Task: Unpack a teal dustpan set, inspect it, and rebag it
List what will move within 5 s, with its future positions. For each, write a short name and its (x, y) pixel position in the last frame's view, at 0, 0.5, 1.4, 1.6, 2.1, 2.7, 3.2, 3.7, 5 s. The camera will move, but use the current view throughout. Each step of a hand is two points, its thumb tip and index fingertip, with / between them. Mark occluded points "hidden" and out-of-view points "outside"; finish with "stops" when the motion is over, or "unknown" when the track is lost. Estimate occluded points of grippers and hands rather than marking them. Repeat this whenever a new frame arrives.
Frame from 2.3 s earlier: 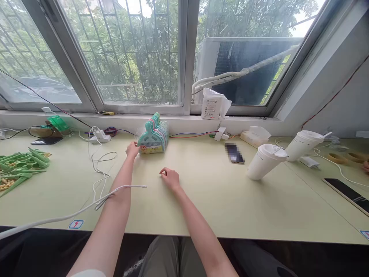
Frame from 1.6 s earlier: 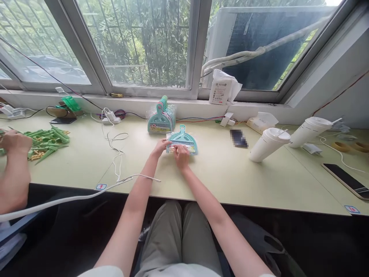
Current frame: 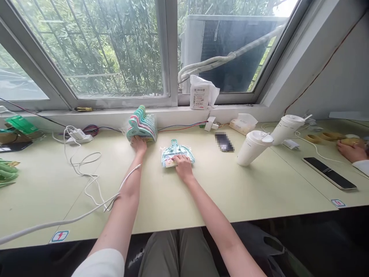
teal dustpan: (176, 153) (177, 155) (162, 161) (154, 153) (165, 157) (167, 159) (180, 153) (169, 158) (173, 166)
small teal hand brush: (176, 152) (176, 152) (161, 160) (152, 152) (163, 155) (165, 157) (178, 152) (167, 156) (191, 162)
colorful label card: (173, 162) (172, 163) (158, 171) (162, 156) (171, 161) (174, 160) (186, 155) (179, 160) (222, 155)
clear plastic bag: (176, 154) (176, 156) (161, 163) (154, 156) (162, 159) (156, 160) (129, 161) (123, 165) (123, 165)
left hand: (146, 137)/(137, 137) (145, 132)/(136, 124) (153, 164)/(155, 160) (157, 166)/(154, 159) (155, 162)/(161, 159) (151, 159)/(155, 159) (118, 164)/(119, 162) (157, 155)/(157, 149) (163, 158)/(166, 158)
right hand: (180, 164)/(172, 159) (180, 165)/(172, 160) (169, 172)/(159, 169) (172, 168)/(163, 165) (172, 160)/(174, 155) (175, 158)/(177, 156) (186, 155)/(189, 154) (177, 157)/(181, 157) (193, 152)/(189, 156)

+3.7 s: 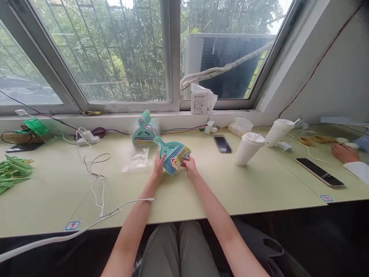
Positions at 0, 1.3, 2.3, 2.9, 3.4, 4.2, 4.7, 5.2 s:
teal dustpan: (172, 155) (175, 164) (175, 166) (187, 164) (186, 165) (176, 157) (167, 151) (169, 152)
small teal hand brush: (171, 154) (193, 159) (203, 161) (184, 162) (183, 163) (175, 155) (165, 149) (167, 151)
colorful label card: (181, 158) (220, 153) (220, 153) (220, 153) (220, 153) (219, 153) (187, 159) (195, 149)
left hand: (162, 152)/(162, 148) (167, 156)/(169, 157) (164, 160)/(162, 165) (169, 163)/(172, 157) (168, 162)/(173, 162) (170, 156)/(171, 154) (163, 155)/(162, 152) (167, 157)/(166, 152)
right hand: (180, 156)/(182, 155) (194, 151)/(190, 155) (199, 156)/(200, 153) (181, 161)/(181, 159) (180, 162)/(179, 160) (204, 153)/(209, 148) (184, 161)/(184, 155) (198, 149)/(197, 146)

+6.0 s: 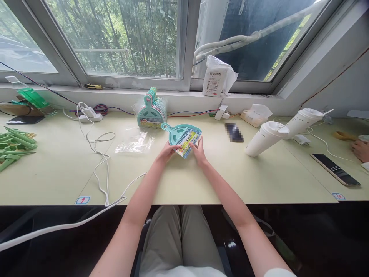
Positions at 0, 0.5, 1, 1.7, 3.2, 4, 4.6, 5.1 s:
teal dustpan: (184, 138) (188, 139) (183, 146) (185, 139) (191, 133) stops
small teal hand brush: (182, 137) (186, 137) (181, 146) (183, 137) (189, 131) stops
clear plastic bag: (134, 142) (130, 144) (152, 140) (170, 129) (187, 129) (188, 133) (190, 133) (190, 135)
left hand: (181, 146)/(180, 139) (149, 140)/(146, 134) (158, 140)/(162, 136) (171, 134)/(170, 129) (186, 143)/(184, 136) stops
right hand: (189, 142)/(192, 135) (192, 143)/(193, 141) (189, 148)/(189, 144) (190, 144)/(191, 142) (193, 141)/(195, 139) (199, 138)/(198, 136) (197, 141)/(199, 137) (197, 141)/(198, 137)

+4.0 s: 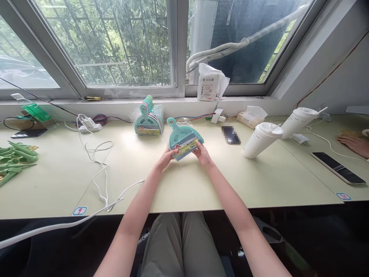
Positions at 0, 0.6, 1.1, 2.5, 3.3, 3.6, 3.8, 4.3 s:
teal dustpan: (184, 141) (186, 139) (186, 140) (183, 144) (188, 129) (185, 116) stops
small teal hand brush: (183, 138) (184, 136) (184, 137) (182, 141) (188, 127) (185, 115) stops
colorful label card: (187, 148) (189, 145) (189, 145) (185, 151) (188, 136) (185, 122) (184, 118) (185, 118)
clear plastic bag: (183, 138) (185, 139) (186, 141) (182, 145) (188, 129) (185, 117) stops
left hand: (179, 150)/(178, 142) (180, 148)/(182, 142) (180, 151)/(180, 142) (178, 153)/(178, 149) (177, 137)/(176, 136) (175, 124)/(175, 124) (174, 121)/(173, 120) (175, 121)/(172, 119)
right hand: (195, 143)/(194, 141) (193, 146)/(195, 142) (193, 146)/(194, 142) (197, 144)/(197, 143) (198, 136)/(198, 134) (195, 123)/(195, 122) (193, 119)/(194, 118) (191, 128)/(197, 122)

